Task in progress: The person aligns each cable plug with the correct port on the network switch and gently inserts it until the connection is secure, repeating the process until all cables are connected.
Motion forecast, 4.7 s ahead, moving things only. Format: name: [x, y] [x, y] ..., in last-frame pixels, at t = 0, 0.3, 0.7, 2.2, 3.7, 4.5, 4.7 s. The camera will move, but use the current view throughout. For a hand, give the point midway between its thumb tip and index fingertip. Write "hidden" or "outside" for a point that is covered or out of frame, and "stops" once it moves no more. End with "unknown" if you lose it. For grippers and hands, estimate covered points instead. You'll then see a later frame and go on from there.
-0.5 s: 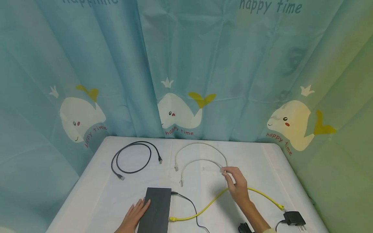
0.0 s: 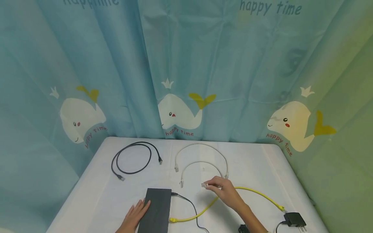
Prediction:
light gray Ethernet cable: [212, 164] [213, 166] [214, 170] [216, 181] stops
right hand: [205, 187] [197, 195] [188, 203] [172, 215] stops

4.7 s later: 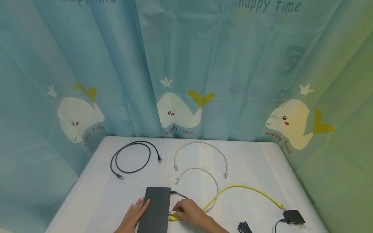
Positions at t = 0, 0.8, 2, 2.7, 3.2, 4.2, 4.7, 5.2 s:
right hand: [172, 216] [175, 217] [174, 217] [173, 215] [178, 208] [210, 174] [222, 173] [225, 174]

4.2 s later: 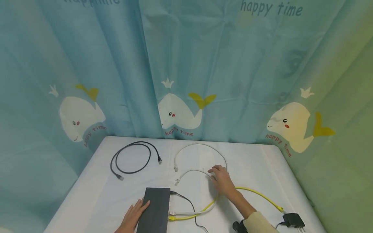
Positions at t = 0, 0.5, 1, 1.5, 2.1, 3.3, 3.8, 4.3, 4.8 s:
light gray Ethernet cable: [202, 144] [202, 144] [202, 144] [205, 145] [206, 145] [206, 155] [216, 162] [217, 169] [215, 169]
right hand: [210, 176] [222, 175] [225, 175] [225, 178] [221, 174] [222, 161] [235, 160] [234, 157] [211, 174]

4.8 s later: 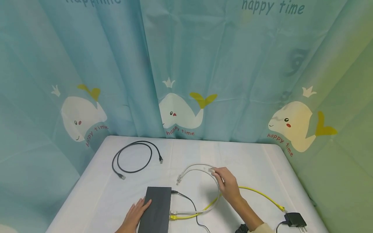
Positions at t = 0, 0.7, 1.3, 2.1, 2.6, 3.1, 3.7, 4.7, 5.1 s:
light gray Ethernet cable: [216, 169] [221, 174] [220, 175] [220, 179] stops
right hand: [213, 173] [190, 194] [182, 205] [174, 210] [174, 210] [173, 210] stops

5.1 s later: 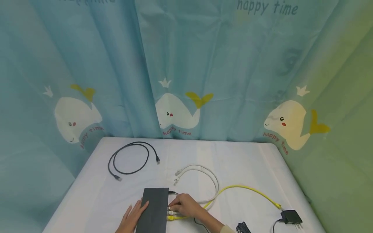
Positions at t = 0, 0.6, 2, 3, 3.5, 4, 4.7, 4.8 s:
black Ethernet cable: [132, 159] [132, 159] [132, 159] [132, 159] [132, 159] [134, 161] [138, 161] [141, 162]
right hand: [169, 210] [168, 209] [168, 168] [165, 163] [160, 164] [163, 168] [168, 164] [169, 162]

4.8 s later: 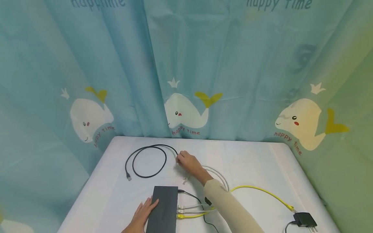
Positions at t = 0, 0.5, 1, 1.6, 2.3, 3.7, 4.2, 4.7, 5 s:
black Ethernet cable: [150, 161] [155, 165] [161, 168] [167, 170] [169, 171] stops
right hand: [177, 161] [183, 156] [188, 153] [192, 166] [182, 202] stops

